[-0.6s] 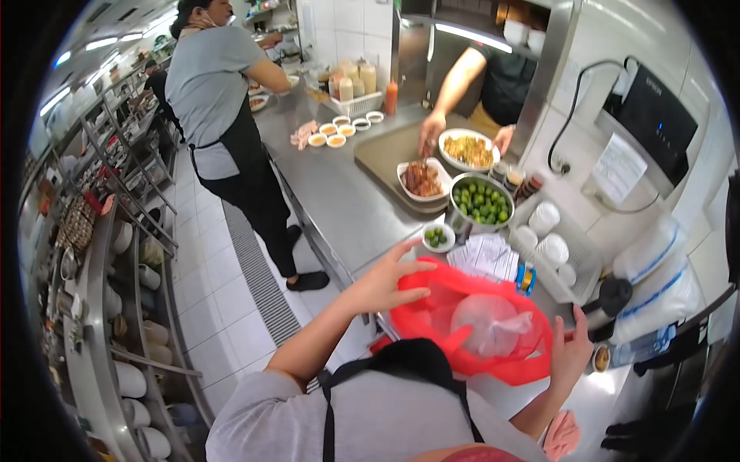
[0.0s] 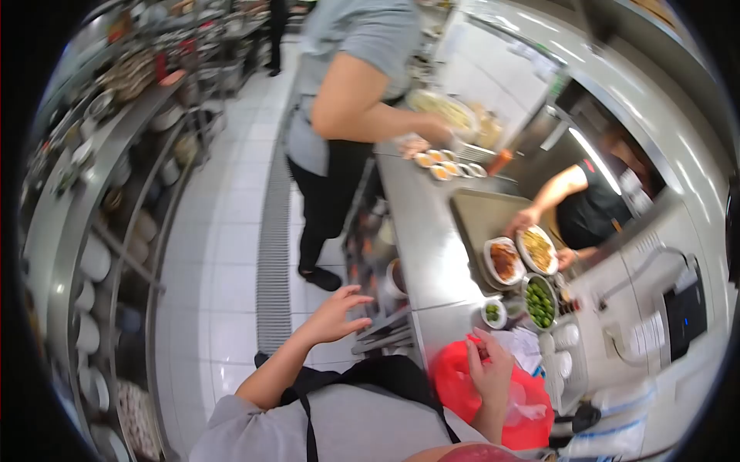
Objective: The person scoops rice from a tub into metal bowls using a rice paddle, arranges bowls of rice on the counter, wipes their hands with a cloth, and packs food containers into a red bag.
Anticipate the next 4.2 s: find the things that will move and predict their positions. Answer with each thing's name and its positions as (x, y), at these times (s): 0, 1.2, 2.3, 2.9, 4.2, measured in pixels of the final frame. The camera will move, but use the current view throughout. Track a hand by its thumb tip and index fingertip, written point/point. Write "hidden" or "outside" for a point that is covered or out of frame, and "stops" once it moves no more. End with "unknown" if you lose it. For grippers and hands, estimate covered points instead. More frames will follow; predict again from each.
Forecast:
left hand: (366, 321)/(370, 298) (159, 255)/(159, 259) (208, 128)/(208, 131) (217, 125)/(215, 129) (265, 55)/(263, 57)
right hand: (472, 341)/(477, 329) (236, 187)/(242, 182) (268, 115)/(275, 117) (276, 64)/(277, 65) (311, 49)/(312, 51)

